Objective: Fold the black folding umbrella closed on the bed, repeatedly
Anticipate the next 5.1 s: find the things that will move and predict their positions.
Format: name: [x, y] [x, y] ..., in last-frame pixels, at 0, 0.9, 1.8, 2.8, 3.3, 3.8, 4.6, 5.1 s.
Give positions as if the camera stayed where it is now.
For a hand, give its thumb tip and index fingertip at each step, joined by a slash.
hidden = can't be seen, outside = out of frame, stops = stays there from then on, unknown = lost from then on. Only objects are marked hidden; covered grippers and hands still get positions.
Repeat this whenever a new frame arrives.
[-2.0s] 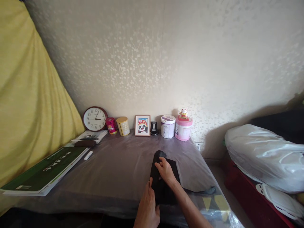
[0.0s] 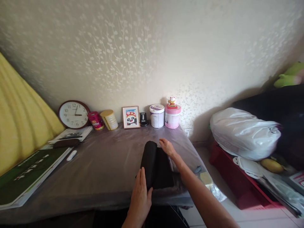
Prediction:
right hand: [160, 141]/[158, 140] [159, 156]/[159, 151] [145, 156]/[146, 150] [141, 162]/[139, 162] [144, 146]/[141, 148] [166, 145]/[163, 144] [161, 153]/[155, 153] [157, 157]/[152, 149]

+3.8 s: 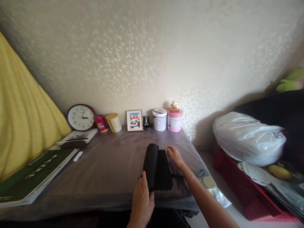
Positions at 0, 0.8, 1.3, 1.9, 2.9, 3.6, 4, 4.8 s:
right hand: [168, 148]/[166, 147] [163, 156]/[158, 155] [159, 160]/[155, 152] [150, 159]/[146, 160] [144, 159]/[140, 158] [159, 145]/[157, 143] [164, 155]/[159, 152] [157, 159]/[153, 153]

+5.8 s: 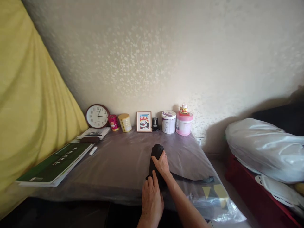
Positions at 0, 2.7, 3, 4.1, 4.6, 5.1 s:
black folding umbrella: [155, 167] hidden [91, 152] [112, 157] [109, 160] [105, 163]

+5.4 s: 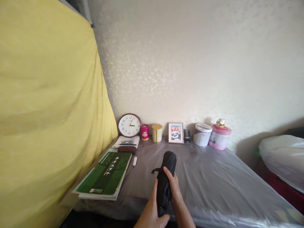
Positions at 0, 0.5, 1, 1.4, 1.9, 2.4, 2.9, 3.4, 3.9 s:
black folding umbrella: [166, 182] [162, 177] [160, 178] [160, 177] [158, 176] [160, 178] [160, 179] [159, 181] [161, 180]
left hand: [167, 217]/[156, 180] [158, 202]/[153, 175] [155, 202]/[153, 178] [155, 202]/[151, 178] [154, 203]/[156, 179] [153, 202]/[158, 182] [152, 212]/[153, 186] [151, 215]/[150, 188] [147, 216]/[153, 187]
right hand: [165, 168]/[164, 168] [164, 172]/[167, 166] [160, 174]/[159, 174] [158, 173]/[156, 170] [159, 175]/[158, 178] [154, 175]/[155, 178] [155, 173]/[155, 176] [156, 176]/[152, 174] [169, 172]/[167, 174]

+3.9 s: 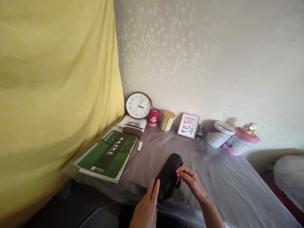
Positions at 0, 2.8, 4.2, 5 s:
black folding umbrella: [169, 177] [171, 169] [183, 180] [180, 181]
left hand: [149, 210]/[158, 181] [162, 194]/[163, 181] [163, 203]/[167, 177] [170, 204]/[169, 181]
right hand: [180, 172]/[177, 172] [185, 177]/[184, 180] [181, 154]/[177, 153] [166, 158]/[165, 161]

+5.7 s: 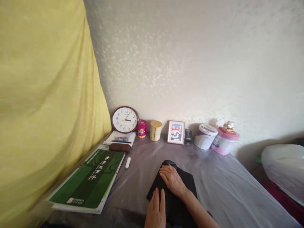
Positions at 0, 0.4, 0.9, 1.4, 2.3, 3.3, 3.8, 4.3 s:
left hand: [156, 212]/[162, 192] [154, 216]/[161, 191] outside/[160, 191] outside/[160, 191] [157, 227]/[154, 196] [155, 219]/[161, 194] [153, 221]/[156, 192] [157, 223]/[158, 192]
right hand: [162, 174]/[158, 174] [169, 159]/[167, 162] [196, 187]/[193, 188] [186, 181]/[184, 176] [157, 171]/[159, 167] [159, 187]/[154, 187] [163, 162]/[160, 164] [195, 182]/[192, 184]

